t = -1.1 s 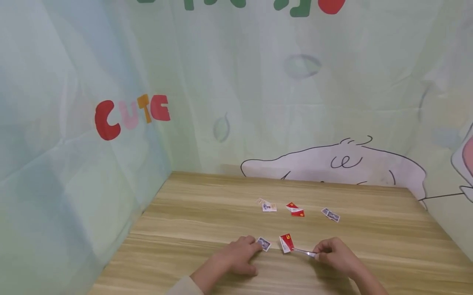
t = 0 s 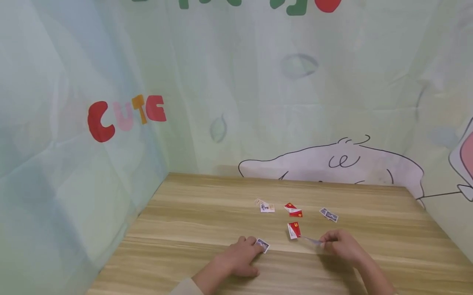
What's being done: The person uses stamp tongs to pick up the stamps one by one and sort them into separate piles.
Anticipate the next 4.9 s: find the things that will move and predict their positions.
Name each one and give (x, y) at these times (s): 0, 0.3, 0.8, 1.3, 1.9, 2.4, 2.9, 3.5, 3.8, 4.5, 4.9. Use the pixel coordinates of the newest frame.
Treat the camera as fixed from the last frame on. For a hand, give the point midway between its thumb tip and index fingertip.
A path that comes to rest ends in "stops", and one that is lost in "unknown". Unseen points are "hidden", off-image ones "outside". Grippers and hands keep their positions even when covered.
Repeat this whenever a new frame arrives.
metal stamp tongs: (315, 242) (316, 238) (314, 231) (308, 226) (306, 223) (305, 223) (307, 227) (307, 232) (305, 236) (298, 242) (294, 245)
red and white stamp: (294, 230) (297, 227) (296, 219) (291, 214) stops
right hand: (310, 244) (313, 241) (311, 234) (303, 227) (301, 225) (300, 224) (303, 229) (303, 235) (301, 237) (294, 243) (291, 246)

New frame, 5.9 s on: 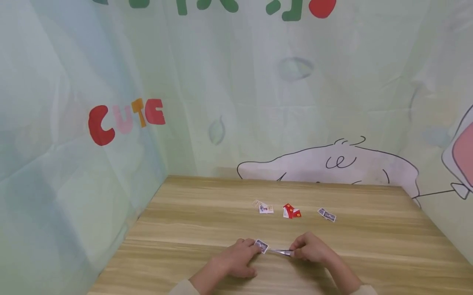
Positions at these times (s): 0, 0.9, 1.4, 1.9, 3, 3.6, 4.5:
metal stamp tongs: (284, 252) (281, 249) (282, 248) (289, 246) (310, 243) (322, 241) (332, 236)
dark blue stamp with white border: (261, 246) (261, 246) (263, 243) (270, 241) (292, 235) (303, 232) (314, 224)
left hand: (250, 260) (250, 261) (253, 260) (257, 253) (273, 250) (279, 244) (287, 242)
right hand: (281, 252) (277, 249) (278, 248) (284, 247) (305, 244) (318, 243) (327, 237)

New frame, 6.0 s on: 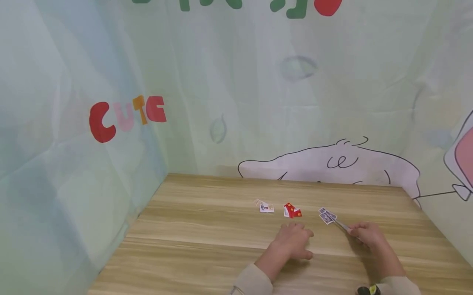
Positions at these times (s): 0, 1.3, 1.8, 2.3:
metal stamp tongs: (346, 228) (351, 244) (350, 249) hidden
left hand: (303, 244) (286, 243) (273, 245) unknown
right hand: (339, 231) (344, 249) (342, 255) unknown

